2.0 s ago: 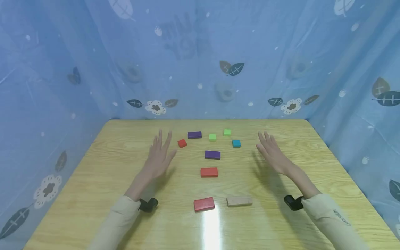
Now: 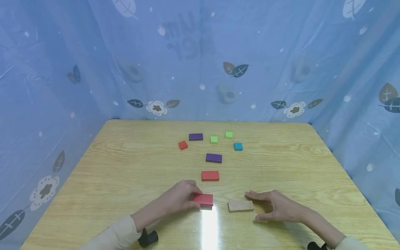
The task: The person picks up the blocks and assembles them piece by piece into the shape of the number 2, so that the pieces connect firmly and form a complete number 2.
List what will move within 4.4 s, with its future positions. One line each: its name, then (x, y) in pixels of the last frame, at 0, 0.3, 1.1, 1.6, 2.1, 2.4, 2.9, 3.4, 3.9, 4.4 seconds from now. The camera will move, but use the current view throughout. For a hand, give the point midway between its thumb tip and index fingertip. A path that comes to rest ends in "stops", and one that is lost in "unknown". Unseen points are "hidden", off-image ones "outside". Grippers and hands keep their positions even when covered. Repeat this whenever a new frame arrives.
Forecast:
natural wood rectangular block: (241, 206) (241, 206) (241, 206) (241, 206) (239, 207) (243, 200) (240, 200) (234, 201) (230, 201) (229, 202)
right hand: (252, 208) (251, 207) (252, 208) (249, 208) (245, 210) (249, 205) (245, 204) (240, 203) (235, 204) (233, 205)

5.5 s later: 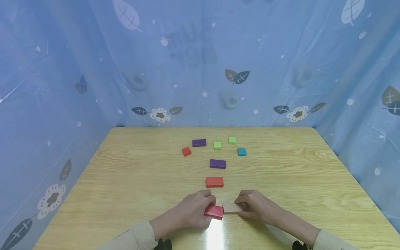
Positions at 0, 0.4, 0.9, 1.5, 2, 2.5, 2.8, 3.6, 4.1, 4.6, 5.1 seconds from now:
bright red rectangular block: (214, 182) (214, 182) (214, 182) (214, 182) (215, 183) (215, 185) (215, 184) (209, 182) (205, 186) (207, 191) (213, 192)
left hand: (211, 215) (215, 216) (213, 172) (218, 181) (216, 186) (216, 185) (215, 184) (208, 183) (204, 186) (206, 194) (212, 196)

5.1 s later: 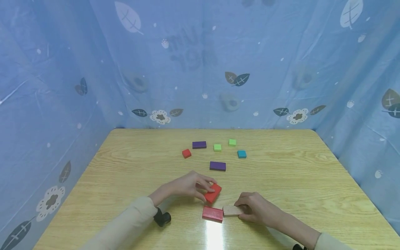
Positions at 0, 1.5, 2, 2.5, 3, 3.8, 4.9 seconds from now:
purple rectangular block: (217, 166) (217, 166) (217, 166) (217, 166) (217, 166) (218, 166) (227, 174)
left hand: (212, 198) (213, 204) stops
right hand: (237, 215) (238, 214) (238, 215) (238, 218) (240, 204) (220, 165) (231, 176)

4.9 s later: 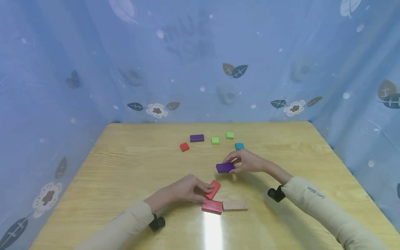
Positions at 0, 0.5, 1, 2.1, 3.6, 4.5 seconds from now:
purple rectangular block: (225, 167) (229, 169) (225, 168) (219, 173) stops
right hand: (228, 169) (231, 170) (225, 167) (219, 172) (244, 137) (241, 143)

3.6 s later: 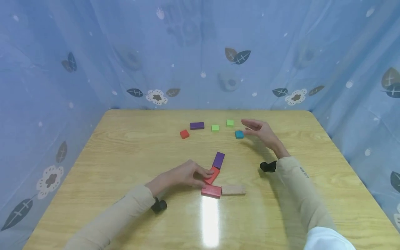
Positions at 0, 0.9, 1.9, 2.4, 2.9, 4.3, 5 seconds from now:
small teal square block: (239, 134) (240, 132) (243, 116) (236, 115) (225, 119) (222, 145) (221, 147)
right hand: (244, 126) (242, 132) (244, 116) (237, 116) (226, 120) (223, 148) (223, 150)

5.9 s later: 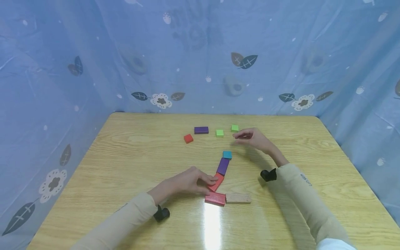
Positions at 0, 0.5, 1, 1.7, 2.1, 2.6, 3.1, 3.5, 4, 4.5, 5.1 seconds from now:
small lime green square block: (235, 128) (235, 128) (235, 128) (235, 127) (234, 127) (243, 122) (243, 117) (236, 117) (230, 125) (220, 140) (224, 141)
right hand: (236, 140) (250, 120) (244, 124) (239, 129) (236, 129) (244, 124) (246, 120) (238, 119) (231, 127) (222, 142) (226, 143)

